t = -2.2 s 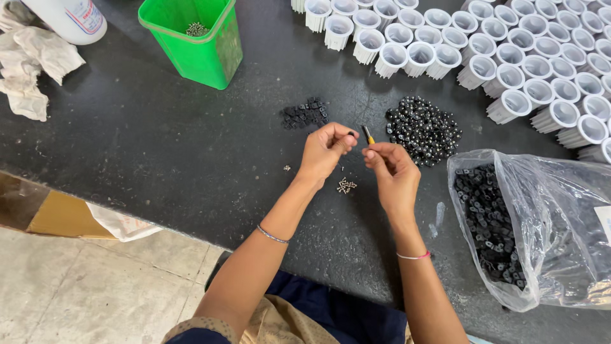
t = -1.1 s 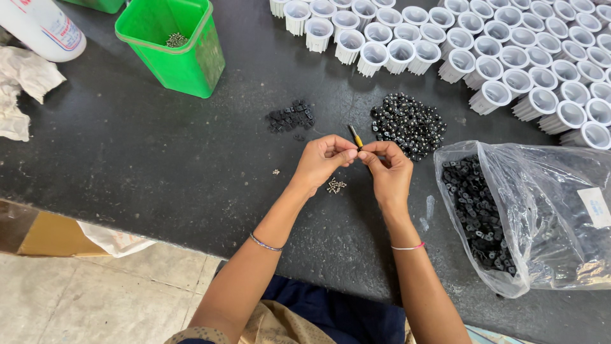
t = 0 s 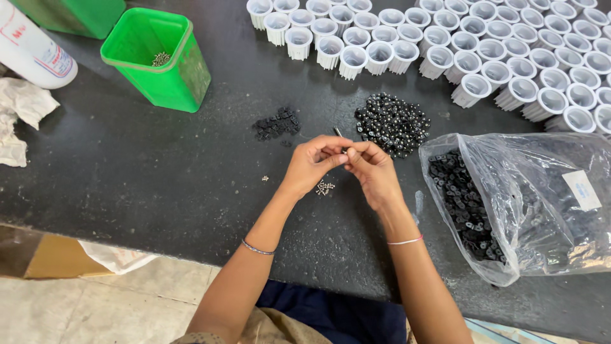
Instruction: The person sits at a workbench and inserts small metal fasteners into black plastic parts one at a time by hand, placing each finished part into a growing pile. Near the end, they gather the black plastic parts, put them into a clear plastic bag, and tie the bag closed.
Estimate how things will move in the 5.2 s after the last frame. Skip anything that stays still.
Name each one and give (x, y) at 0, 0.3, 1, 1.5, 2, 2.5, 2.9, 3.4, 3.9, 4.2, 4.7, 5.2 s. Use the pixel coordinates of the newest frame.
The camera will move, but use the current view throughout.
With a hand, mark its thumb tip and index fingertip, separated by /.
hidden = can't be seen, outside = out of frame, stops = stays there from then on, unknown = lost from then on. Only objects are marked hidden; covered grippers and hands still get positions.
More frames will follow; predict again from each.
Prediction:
small black plastic part: (345, 150) (317, 132) (304, 130) (307, 134) (312, 137) stops
left hand: (344, 159)/(349, 146) (315, 133)/(317, 126) (300, 129)/(305, 125) (303, 133)/(308, 129) (309, 136)/(312, 131) stops
right hand: (353, 150)/(350, 148) (358, 158)/(364, 155) (346, 155)/(350, 149) (339, 158)/(345, 152) (347, 154)/(345, 152) (350, 154)/(350, 156) (349, 159)/(352, 156) (348, 154)/(350, 152) (350, 155)/(349, 158) (344, 161)/(351, 157) (345, 161)/(351, 156) (346, 156)/(351, 155)

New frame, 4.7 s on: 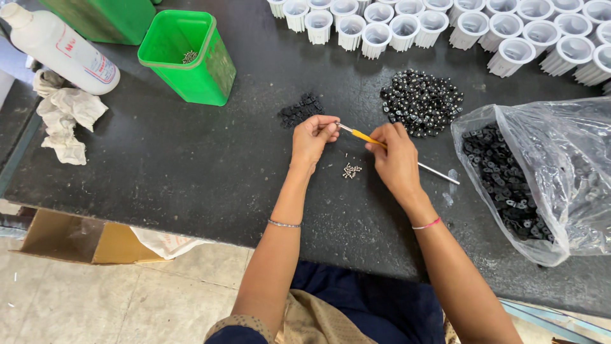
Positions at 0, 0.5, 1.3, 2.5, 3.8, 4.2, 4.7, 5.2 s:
yellow-handled metal tool: (393, 152) (395, 150) (401, 156) (418, 151) stops
small black plastic part: hidden hidden hidden (306, 119) (364, 133) (369, 137) (376, 135) (334, 112)
left hand: (334, 125)/(337, 119) (336, 126)/(339, 120) (333, 127)/(336, 120) (310, 121)/(306, 117) (360, 136)/(360, 132) (365, 140)/(367, 135) (372, 140)/(372, 136) (326, 111)/(328, 110)
right hand: (371, 144)/(378, 139) (373, 139)/(377, 138) (381, 140)/(379, 141) (380, 136)/(378, 129) (369, 134)/(374, 131) (374, 137)/(374, 129) (379, 134)/(379, 133) (351, 184)/(345, 176)

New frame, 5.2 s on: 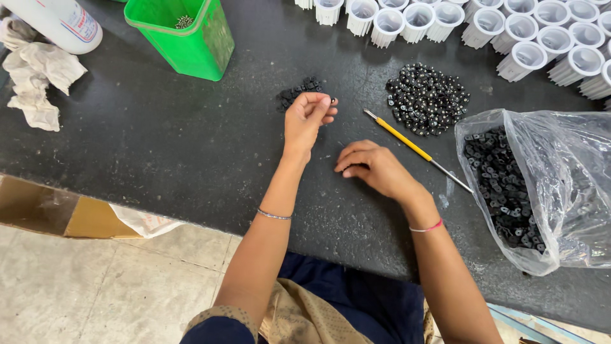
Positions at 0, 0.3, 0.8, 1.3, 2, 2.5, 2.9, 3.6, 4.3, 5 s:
small black plastic part: (333, 101) (337, 107) (348, 114) (360, 120) (370, 128) (370, 130) (371, 133) (412, 109) hidden hidden
left hand: (326, 99)/(327, 99) (332, 104)/(331, 103) (347, 117)/(352, 107) (358, 124)/(359, 120) (366, 133)/(363, 128) (368, 135)/(364, 130) (368, 137)/(364, 135) (336, 108)/(335, 102) (306, 117)/(302, 114) (357, 132)/(356, 125)
right hand: (344, 178)/(340, 169) (363, 142)/(360, 136) (371, 133)/(371, 125) (372, 131)/(375, 120) (377, 129)/(394, 115) (375, 130)/(394, 117) (376, 135)/(376, 121) (411, 112)/(415, 104) (390, 137)/(390, 130) (381, 130)/(384, 127)

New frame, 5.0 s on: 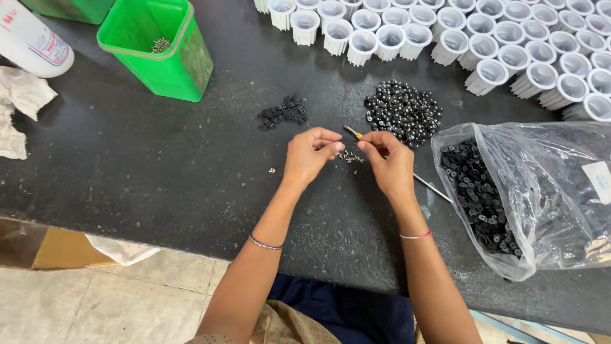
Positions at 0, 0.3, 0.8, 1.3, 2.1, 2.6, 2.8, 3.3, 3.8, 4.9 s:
small black plastic part: (341, 142) (351, 143) (354, 146) (358, 147) (336, 128) (339, 133) (339, 134) (341, 135) (348, 142) (358, 151)
left hand: (339, 145)/(338, 138) (347, 147)/(344, 142) (349, 151)/(350, 147) (352, 152)/(353, 147) (336, 133)/(338, 124) (339, 138)/(344, 127) (338, 138)/(341, 128) (340, 140)/(343, 131) (347, 146)/(345, 141) (355, 152)/(355, 149)
right hand: (362, 143)/(366, 140) (358, 146)/(361, 143) (358, 147)/(363, 141) (359, 146)/(362, 142) (366, 149)/(366, 143) (366, 151)/(364, 148) (366, 150)/(363, 146) (361, 156)/(360, 152) (363, 141)/(362, 136) (360, 147)/(361, 144)

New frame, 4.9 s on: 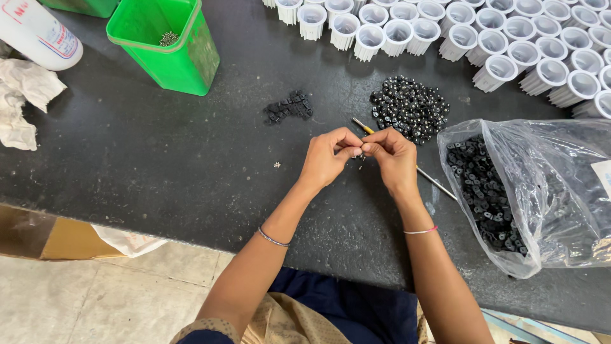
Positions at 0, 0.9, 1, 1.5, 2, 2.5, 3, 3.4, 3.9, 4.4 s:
small black plastic part: (363, 147) (399, 122) (395, 123) hidden hidden hidden hidden hidden hidden hidden
small black plastic part: hidden hidden hidden (309, 127) (337, 132) (336, 132) (343, 135) (354, 140) (356, 144) (359, 147)
left hand: (360, 148)/(359, 145) (289, 118)/(292, 108) (294, 121)/(296, 115) (307, 130)/(304, 124) (334, 137)/(334, 125) (334, 137)/(334, 126) (340, 140)/(339, 132) (349, 144)/(347, 137) (350, 148)/(351, 143) (353, 151)/(355, 144)
right hand: (365, 144)/(366, 140) (401, 125)/(403, 117) (398, 126)/(398, 119) (368, 153)/(368, 143) (364, 161)/(365, 157) (358, 163)/(363, 157) (366, 143)/(367, 137) (359, 144)/(362, 139) (360, 146)/(363, 139) (360, 148)/(364, 145)

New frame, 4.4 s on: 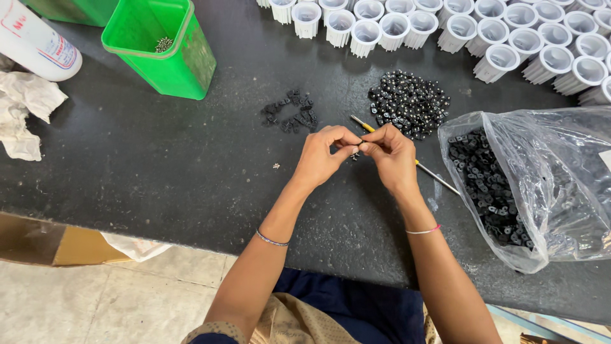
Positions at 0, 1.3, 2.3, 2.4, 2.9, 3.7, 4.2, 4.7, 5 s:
small black plastic part: (360, 144) (348, 129) (360, 140) (361, 141) (361, 140) (365, 129) (386, 120) hidden hidden
left hand: (354, 148)/(355, 141) (345, 135)/(347, 128) (355, 144)/(354, 141) (355, 144)/(355, 141) (356, 145)/(355, 141) (346, 134)/(343, 128) (303, 117)/(302, 114) (305, 125)/(309, 118) (306, 117)/(306, 112)
right hand: (362, 145)/(366, 142) (369, 133)/(367, 127) (363, 143)/(365, 133) (363, 144)/(362, 135) (364, 144)/(363, 135) (371, 133)/(373, 124) (388, 125)/(390, 114) (379, 129)/(376, 122) (365, 143)/(363, 133)

